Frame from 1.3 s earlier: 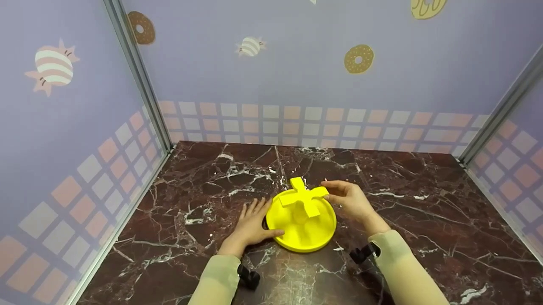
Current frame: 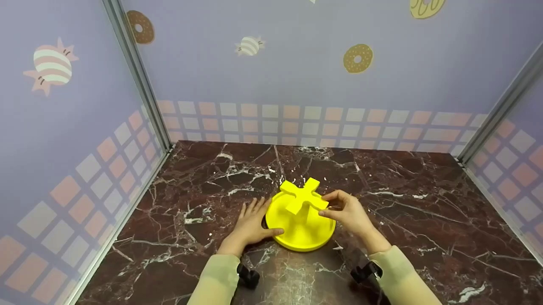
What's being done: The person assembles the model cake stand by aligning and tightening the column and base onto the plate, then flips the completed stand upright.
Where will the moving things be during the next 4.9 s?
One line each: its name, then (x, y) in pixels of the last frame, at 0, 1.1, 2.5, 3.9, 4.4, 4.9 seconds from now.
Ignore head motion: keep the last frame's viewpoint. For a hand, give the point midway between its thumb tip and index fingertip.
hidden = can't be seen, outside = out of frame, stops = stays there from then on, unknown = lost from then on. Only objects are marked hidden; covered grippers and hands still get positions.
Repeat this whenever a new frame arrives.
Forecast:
yellow cross-shaped base with column: (304, 196) (303, 195) (304, 195) (303, 195) (303, 195) (308, 183)
right hand: (318, 202) (315, 206) (314, 206) (324, 219) (325, 218) (330, 212)

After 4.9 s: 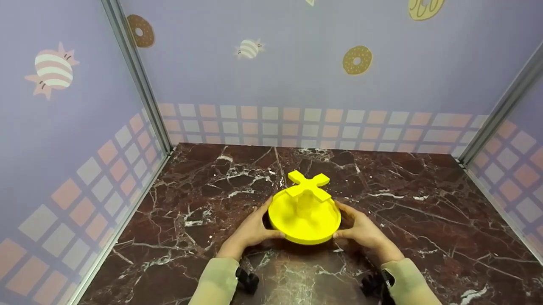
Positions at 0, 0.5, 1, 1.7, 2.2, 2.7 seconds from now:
yellow cross-shaped base with column: (308, 185) (309, 170) (307, 165) hidden hidden hidden
round yellow cake stand plate: (305, 218) (307, 207) (309, 200) (309, 203) (312, 208) (312, 210)
left hand: (276, 211) (277, 200) (277, 196) (276, 190) (276, 189) (276, 196)
right hand: (330, 214) (335, 205) (336, 201) (342, 191) (343, 192) (340, 195)

